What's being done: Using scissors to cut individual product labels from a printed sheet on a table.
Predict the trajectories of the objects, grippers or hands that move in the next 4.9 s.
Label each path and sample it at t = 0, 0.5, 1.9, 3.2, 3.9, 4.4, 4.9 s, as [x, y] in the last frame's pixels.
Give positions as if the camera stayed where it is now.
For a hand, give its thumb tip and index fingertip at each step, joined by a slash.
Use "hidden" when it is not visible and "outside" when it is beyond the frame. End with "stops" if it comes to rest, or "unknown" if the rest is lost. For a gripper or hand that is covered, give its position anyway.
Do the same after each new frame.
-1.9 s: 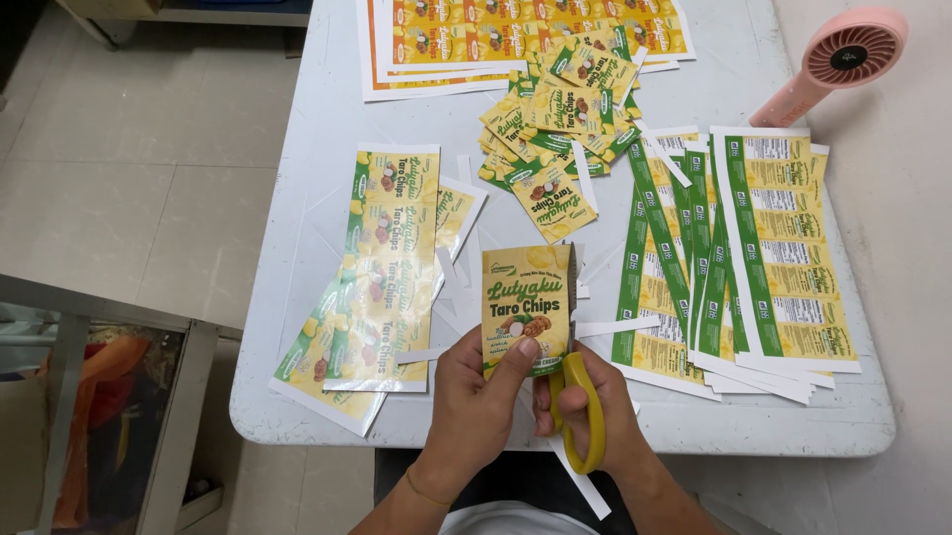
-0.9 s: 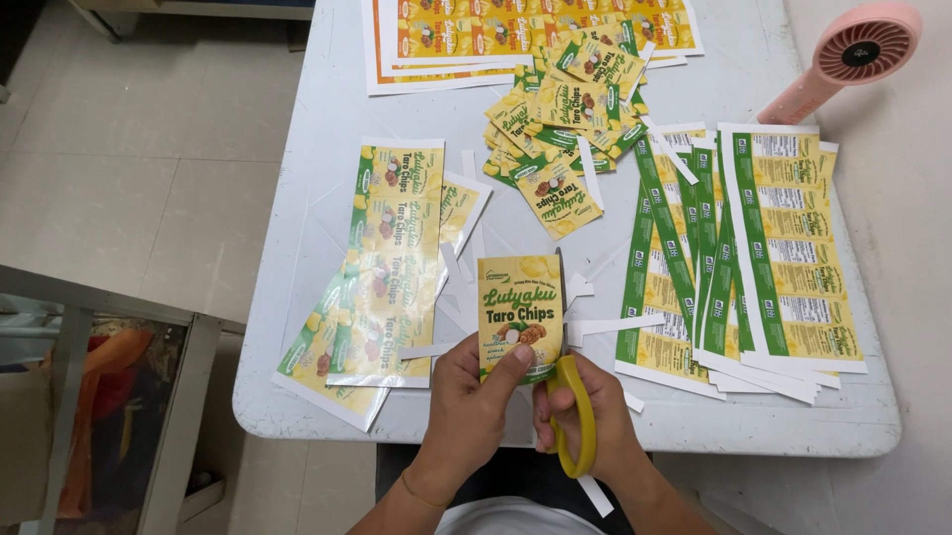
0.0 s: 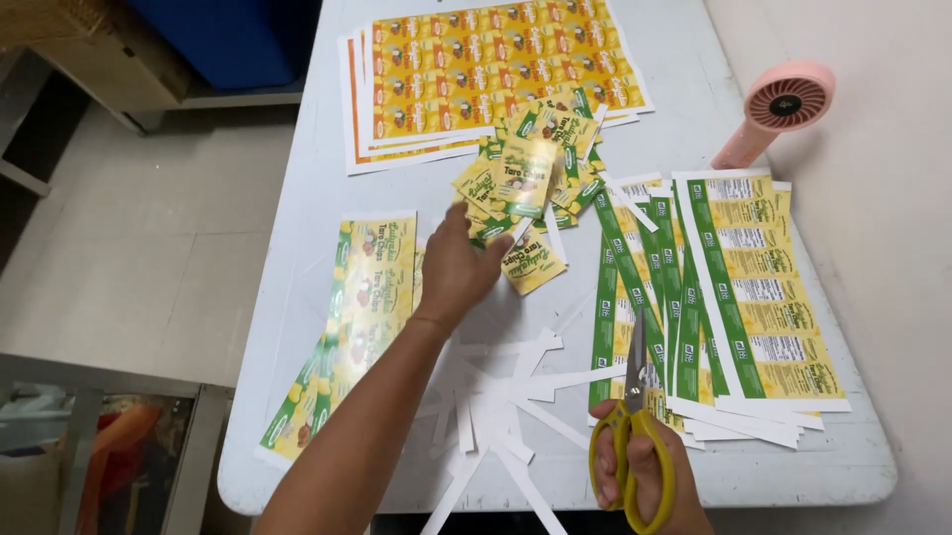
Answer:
yellow-handled scissors: [634, 409] [634, 400] [641, 403] [647, 399] [640, 405] [650, 348] [684, 346]
cut taro chips label: [531, 262] [531, 262] [553, 252] [535, 195] stops
strip of taro chips labels: [372, 305] [372, 305] [372, 305] [372, 305] [331, 299] [471, 416] [462, 384]
left hand: [511, 236]/[463, 202] [508, 222]/[499, 234] [553, 269]/[540, 288] [469, 330]/[461, 343] [274, 328]/[280, 336] [402, 420]/[438, 396] [486, 471]/[472, 405]
right hand: [643, 439]/[591, 415] [645, 424]/[593, 412] [644, 423]/[596, 409] [656, 413]/[607, 405] [642, 419]/[600, 410] [591, 395]/[616, 353] [620, 364]/[645, 342]

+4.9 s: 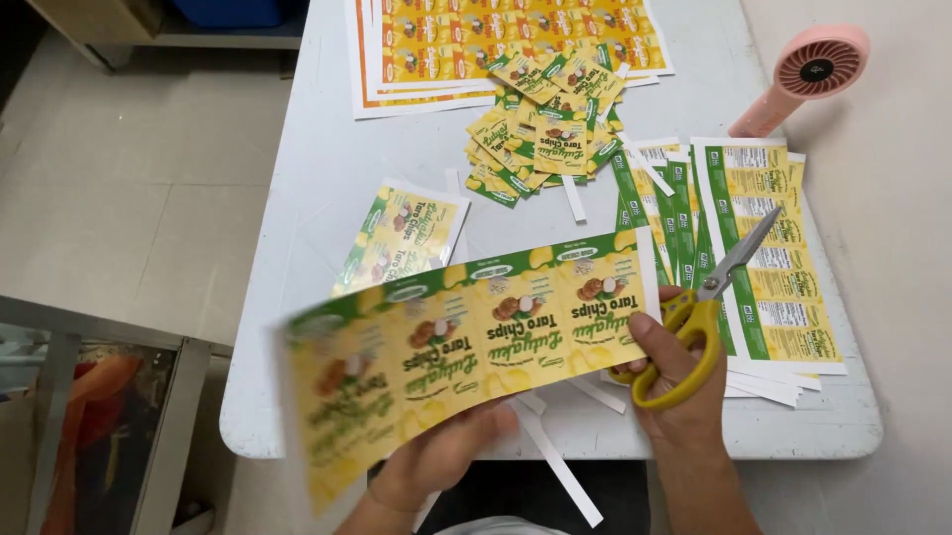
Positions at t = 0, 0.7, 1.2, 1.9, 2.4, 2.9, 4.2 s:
yellow-handled scissors: [705, 300] [574, 402] [565, 390] [563, 385] stops
strip of taro chips labels: [476, 334] [343, 311] [345, 321] [344, 323] [345, 324] [347, 324] [349, 332]
left hand: [510, 410]/[498, 345] [383, 324]/[384, 313] [387, 343]/[390, 331] [384, 343]/[385, 328] [383, 343]/[377, 324] [385, 343]/[377, 321] [394, 349]/[389, 332]
right hand: [640, 316]/[663, 297] [593, 459]/[535, 388] [583, 444]/[527, 380] [584, 444]/[526, 380] [580, 438]/[523, 381] [574, 437]/[528, 381] [569, 431]/[527, 383]

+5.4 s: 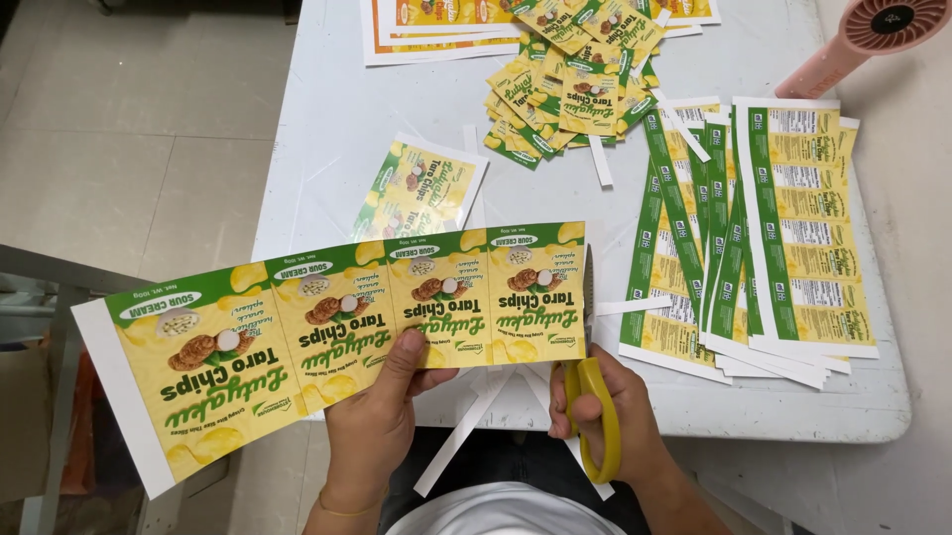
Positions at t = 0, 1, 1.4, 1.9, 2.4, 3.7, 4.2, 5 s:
yellow-handled scissors: [589, 364] [585, 364] [578, 365] [574, 367] [548, 419] [600, 348] [598, 348] [570, 374]
strip of taro chips labels: [372, 322] [374, 344] [372, 345] [357, 336] [314, 289] [356, 251] [354, 253] [352, 242]
left hand: [413, 342]/[416, 328] [415, 361]/[405, 336] [412, 365]/[401, 339] [393, 355]/[380, 328] [368, 296]/[349, 272] [413, 270]/[411, 253] [411, 275]/[414, 260] [420, 299]/[407, 252]
right hand: [588, 408]/[545, 355] [584, 402]/[544, 374] [568, 402]/[550, 386] [638, 385]/[521, 388] [594, 458]/[497, 418] [606, 405]/[560, 334] [599, 401]/[558, 334] [592, 432]/[529, 359]

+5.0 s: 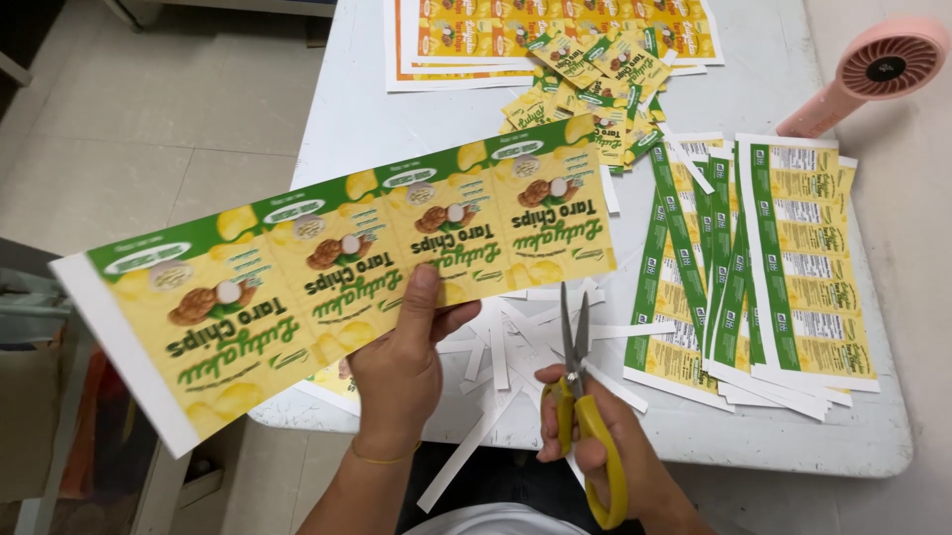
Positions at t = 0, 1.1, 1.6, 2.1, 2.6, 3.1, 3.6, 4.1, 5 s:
yellow-handled scissors: [577, 395] [576, 370] [574, 371] [572, 368] [571, 366] [570, 365] [570, 363] [580, 365] [591, 356]
strip of taro chips labels: [372, 260] [452, 282] [451, 282] [451, 282] [449, 283] [450, 282] [452, 281] [476, 294] [487, 293]
left hand: [433, 317]/[425, 271] [491, 285]/[543, 329] [489, 287]/[532, 320] [489, 287]/[526, 311] [488, 286]/[522, 309] [489, 287]/[511, 302] [490, 284]/[512, 298] [503, 309]/[519, 310] [521, 313]/[529, 306]
right hand: [599, 454]/[536, 380] [597, 428]/[532, 355] [598, 429]/[531, 355] [596, 427]/[528, 352] [584, 427]/[530, 356] [576, 422]/[535, 361] [556, 418]/[537, 365] [591, 418]/[539, 358] [597, 393]/[546, 354]

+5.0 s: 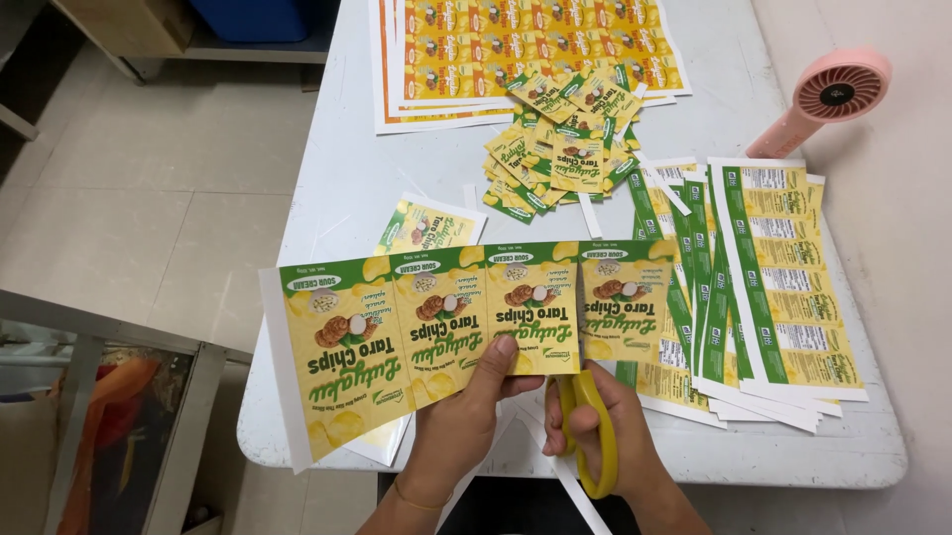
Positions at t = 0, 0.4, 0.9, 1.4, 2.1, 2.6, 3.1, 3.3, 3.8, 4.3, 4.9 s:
yellow-handled scissors: [580, 380] [583, 371] [579, 332] [589, 315] [553, 400] [561, 374] [559, 373] [559, 373] [559, 370] [561, 367] [568, 372]
strip of taro chips labels: [476, 322] [479, 318] [464, 295] [448, 323] [471, 245] [499, 264] [497, 265] [497, 264] [495, 264] [497, 263] [513, 291]
left hand: [509, 341]/[518, 334] [511, 333]/[518, 328] [511, 307]/[518, 308] [516, 340]/[508, 332] [485, 281]/[514, 308] [504, 301]/[518, 308] [505, 305]/[518, 311] [505, 305]/[520, 310] [505, 304]/[527, 316] [506, 303]/[527, 313] [514, 331]/[518, 324]
right hand: [586, 417]/[538, 379] [553, 398]/[544, 358] [551, 343]/[540, 329] [543, 347]/[556, 325] [571, 445]/[518, 393] [577, 419]/[525, 371] [577, 420]/[524, 370] [574, 422]/[523, 370] [566, 416]/[528, 373] [544, 407]/[531, 373] [582, 423]/[532, 376]

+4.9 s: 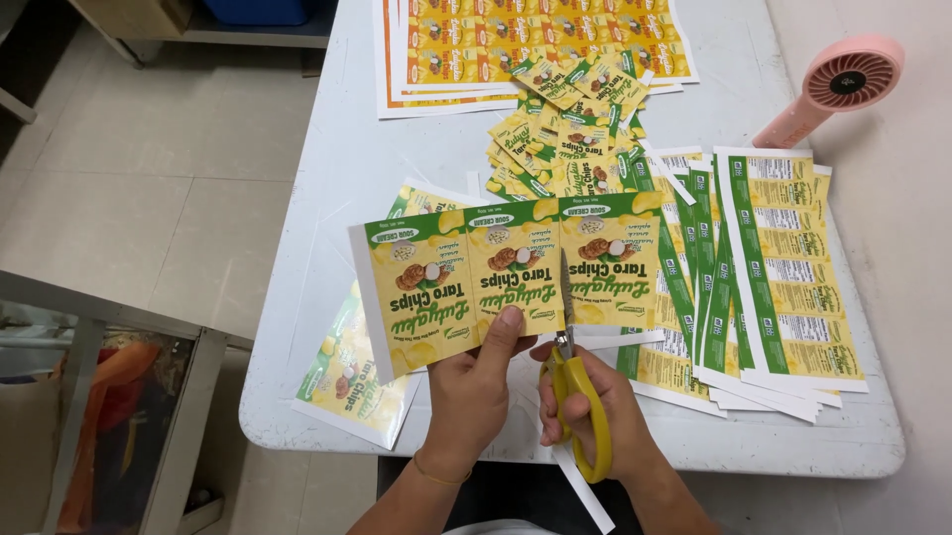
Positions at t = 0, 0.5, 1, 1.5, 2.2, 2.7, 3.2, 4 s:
yellow-handled scissors: [567, 357] [568, 357] [579, 362] [580, 362] [574, 344] [564, 301] [545, 241] [599, 208]
strip of taro chips labels: [513, 275] [513, 276] [523, 297] [524, 297] [516, 299] [484, 266] [459, 212] [432, 257]
cut taro chips label: hidden hidden hidden hidden hidden [596, 241] [575, 190] [550, 270]
left hand: [514, 314]/[518, 309] [515, 315]/[518, 309] [524, 336]/[519, 322] [527, 338]/[511, 308] [521, 334]/[504, 306] [513, 291]/[506, 286] [502, 236]/[485, 240] [461, 301]/[463, 277]
right hand: [581, 406]/[531, 361] [572, 410]/[535, 362] [586, 403]/[535, 355] [584, 405]/[537, 358] [579, 379]/[551, 388] [545, 316]/[550, 332] [532, 230]/[531, 283] [567, 251]/[568, 206]

